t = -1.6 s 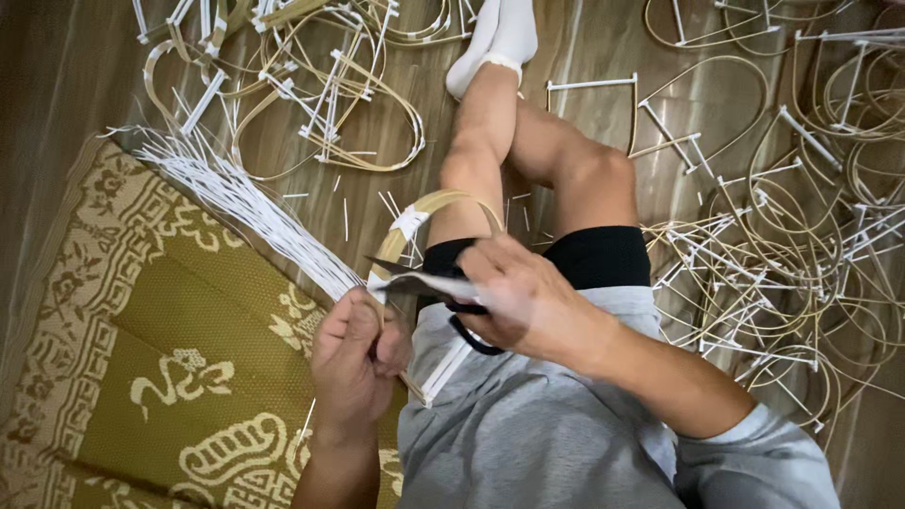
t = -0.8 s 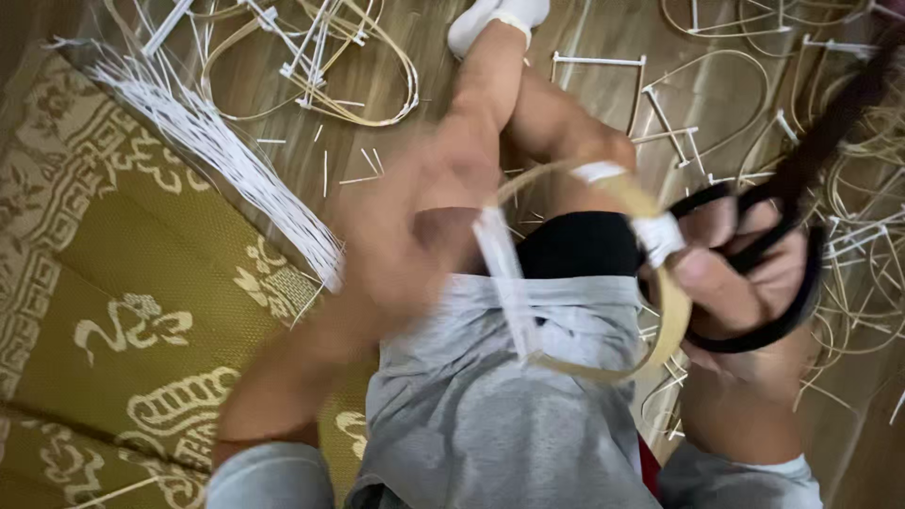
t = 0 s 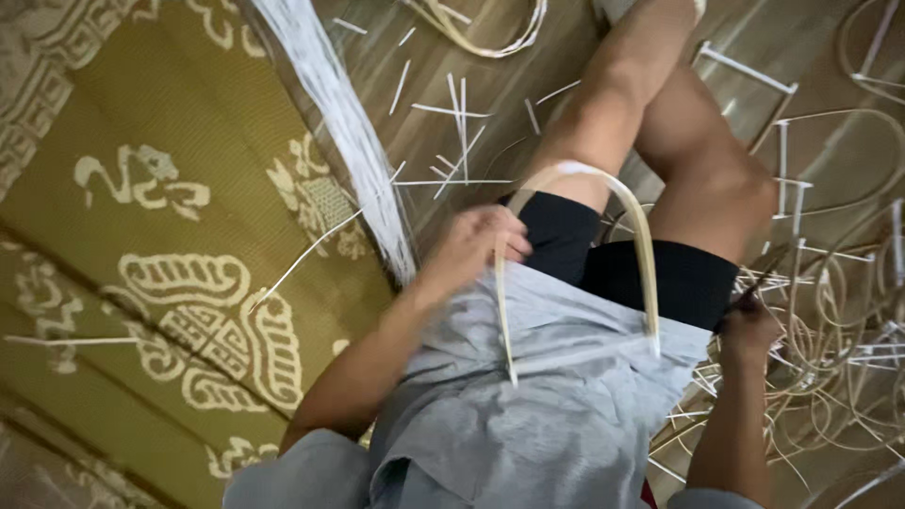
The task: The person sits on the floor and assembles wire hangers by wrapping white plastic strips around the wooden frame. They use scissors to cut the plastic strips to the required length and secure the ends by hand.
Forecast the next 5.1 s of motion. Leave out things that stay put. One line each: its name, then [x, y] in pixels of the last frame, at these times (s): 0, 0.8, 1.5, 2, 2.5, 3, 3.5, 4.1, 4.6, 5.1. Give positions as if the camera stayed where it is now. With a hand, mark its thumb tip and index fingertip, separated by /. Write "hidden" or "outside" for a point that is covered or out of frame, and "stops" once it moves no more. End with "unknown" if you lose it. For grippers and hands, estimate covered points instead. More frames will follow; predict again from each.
black scissors: [749, 290] [780, 341] [837, 437] stops
D-shaped wooden hanger frame: [580, 269] [610, 303] [610, 303] [610, 303] [678, 311] [644, 280] [631, 264] [636, 269] [641, 279] [641, 284]
white plastic strip: [318, 240] [500, 284] [683, 327] [654, 329] [610, 287] [634, 312] [613, 289] [615, 315] [593, 321] [587, 322]
left hand: [498, 217]/[510, 232] [471, 224]/[483, 214] [612, 334]/[610, 329] [497, 233]/[486, 212] [594, 337]/[592, 354] [587, 313]/[575, 334] [577, 307]/[565, 321] [558, 298]/[561, 321] [569, 312]/[560, 335] [563, 307]/[558, 335]
right hand: [706, 286]/[710, 296] [725, 309]/[765, 268] [643, 363]/[651, 339] [652, 370]/[647, 365] [685, 348]/[636, 331] [629, 313]/[594, 317] [686, 337]/[645, 335] [647, 346]/[626, 352] [654, 377]/[634, 375] [648, 374]/[626, 375]

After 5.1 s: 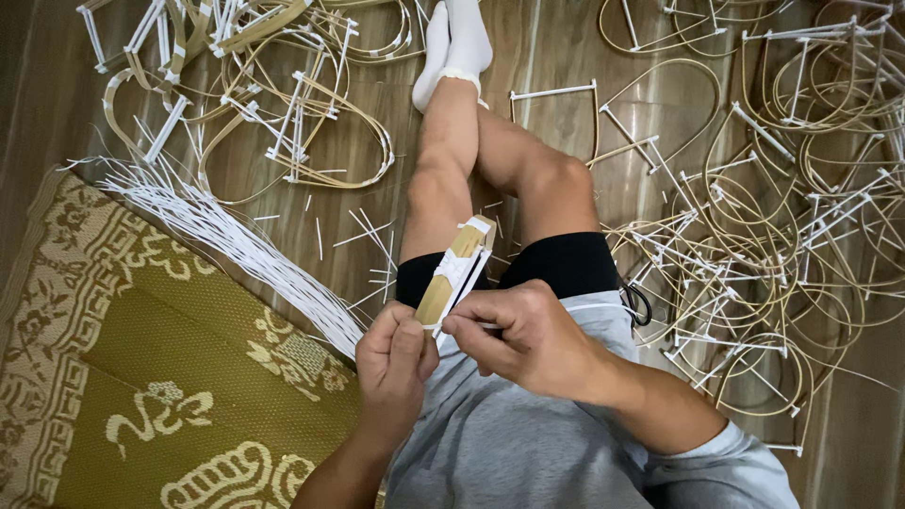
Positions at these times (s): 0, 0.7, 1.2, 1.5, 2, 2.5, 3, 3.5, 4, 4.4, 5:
D-shaped wooden hanger frame: [455, 276] [455, 278] [465, 286] [492, 317] [479, 297] [562, 358] [476, 285] [495, 264] [464, 253] [322, 202] [438, 244]
white plastic strip: [492, 328] [491, 330] [472, 335] [472, 338] [451, 347] [455, 333] [382, 312] [354, 432] [386, 431] [469, 283] [444, 313]
left hand: [411, 318]/[422, 340] [408, 320]/[425, 347] [405, 330]/[419, 361] [416, 329]/[424, 362] [420, 336]/[429, 364] [482, 378]/[488, 405] [435, 333]/[451, 346] [435, 289]/[447, 309] [440, 312]/[444, 327] [301, 246]/[317, 259] [401, 292]/[411, 311]
right hand: [450, 328]/[448, 337] [450, 330]/[452, 341] [452, 334]/[439, 335] [457, 334]/[442, 330] [464, 351]/[456, 344] [438, 302]/[426, 305] [482, 375]/[466, 325] [485, 390]/[461, 370] [498, 316]/[477, 306] [584, 401]/[558, 340] [471, 321]/[470, 317]

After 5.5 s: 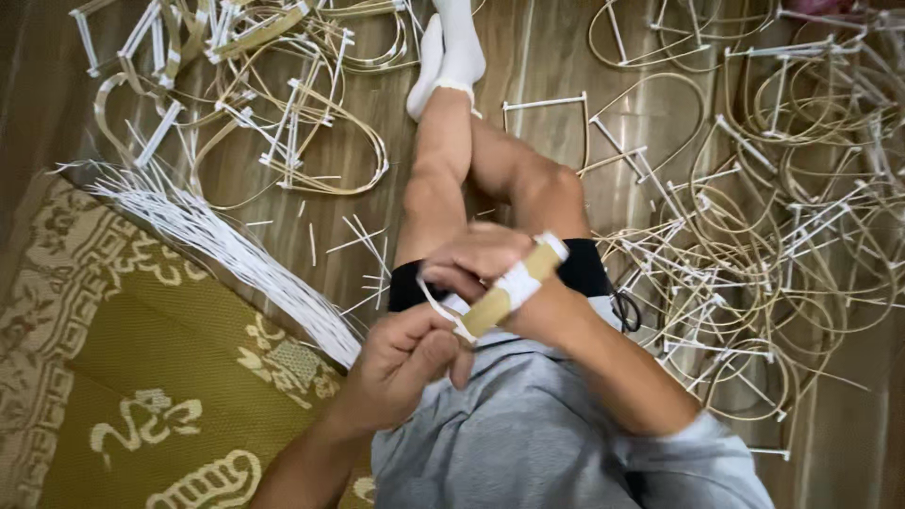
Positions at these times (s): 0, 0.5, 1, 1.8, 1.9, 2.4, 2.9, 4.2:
D-shaped wooden hanger frame: [512, 290] [430, 245] [344, 211] [412, 228] [420, 216] [559, 318] [447, 257] [381, 220]
white plastic strip: [431, 298] [415, 354] [448, 295] [455, 303] [458, 296] [460, 308] [405, 296] [509, 260]
left hand: [444, 344]/[461, 353] [459, 306]/[461, 304] [425, 281]/[422, 276] [380, 270]/[388, 293] [399, 279]/[398, 303] [493, 362]/[493, 379] [460, 313]/[465, 329] [368, 276]/[362, 297]
right hand: [435, 286]/[435, 274] [444, 356]/[448, 338] [482, 330]/[482, 318] [492, 293]/[483, 264] [498, 287]/[490, 245] [456, 287]/[454, 284] [473, 333]/[470, 278] [623, 267]/[620, 210]

